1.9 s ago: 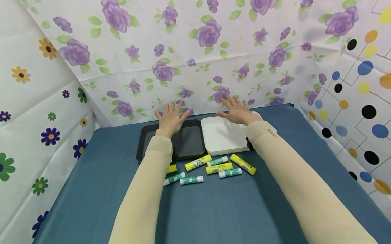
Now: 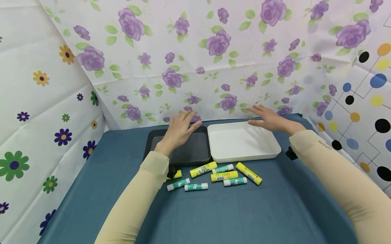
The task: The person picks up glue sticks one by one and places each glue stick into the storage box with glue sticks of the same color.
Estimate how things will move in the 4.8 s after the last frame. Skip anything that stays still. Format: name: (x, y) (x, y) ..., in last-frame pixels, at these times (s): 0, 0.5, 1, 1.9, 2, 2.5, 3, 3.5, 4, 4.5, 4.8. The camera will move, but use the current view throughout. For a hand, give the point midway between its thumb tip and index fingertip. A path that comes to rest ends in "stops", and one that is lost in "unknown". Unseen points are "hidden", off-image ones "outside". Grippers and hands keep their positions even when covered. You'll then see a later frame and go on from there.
left hand: (197, 117) (199, 121) (199, 126) (202, 137) (203, 138) (203, 146) (203, 155) (204, 167) (203, 172) (203, 179) (204, 182)
right hand: (245, 116) (250, 119) (253, 120) (260, 124) (261, 125) (263, 127) (265, 129) (267, 130) (268, 133) stops

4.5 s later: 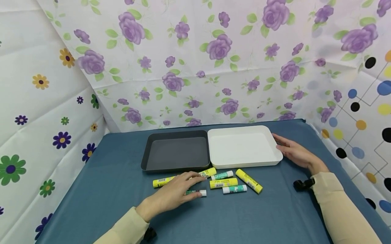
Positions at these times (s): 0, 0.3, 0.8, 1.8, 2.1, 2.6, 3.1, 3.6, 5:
green and white glue stick: (195, 193) (195, 193) (195, 193) (197, 193) (197, 191) (196, 181) (191, 164) (188, 156) (184, 140)
left hand: (202, 185) (203, 188) (202, 190) (201, 192) (201, 190) (198, 180) (192, 163) (190, 153) (187, 138)

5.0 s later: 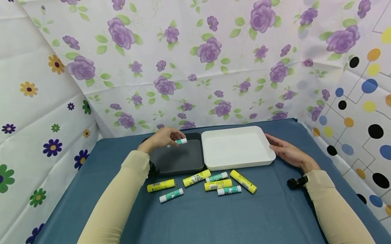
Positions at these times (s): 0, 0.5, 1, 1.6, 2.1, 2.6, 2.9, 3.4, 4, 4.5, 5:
green and white glue stick: (178, 142) (175, 140) (176, 142) (177, 145) (177, 144) (177, 146) (177, 146) (176, 147) (176, 150) stops

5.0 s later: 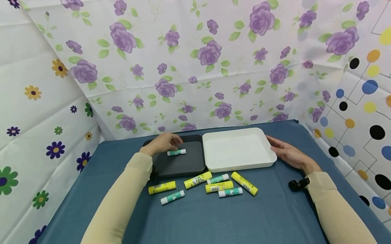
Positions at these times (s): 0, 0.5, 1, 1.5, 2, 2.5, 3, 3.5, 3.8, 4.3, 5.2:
left hand: (179, 146) (178, 147) (177, 148) (175, 154) (169, 162) (165, 171) (165, 179) (166, 184) (166, 186) (165, 185) (167, 181)

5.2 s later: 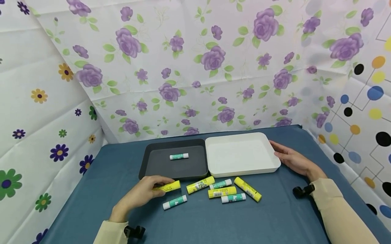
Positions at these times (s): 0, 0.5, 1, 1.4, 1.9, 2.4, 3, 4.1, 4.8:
yellow glue stick: (167, 188) (178, 179) (185, 170) (191, 163) (197, 157) (203, 151) (209, 142) (220, 138) (224, 140)
left hand: (169, 185) (178, 176) (185, 168) (191, 161) (198, 155) (203, 149) (210, 140) (220, 137) (223, 139)

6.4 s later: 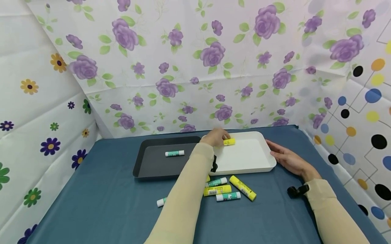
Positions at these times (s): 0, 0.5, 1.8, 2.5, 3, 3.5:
left hand: (223, 141) (223, 139) (215, 137) (196, 151) (191, 155) (179, 166)

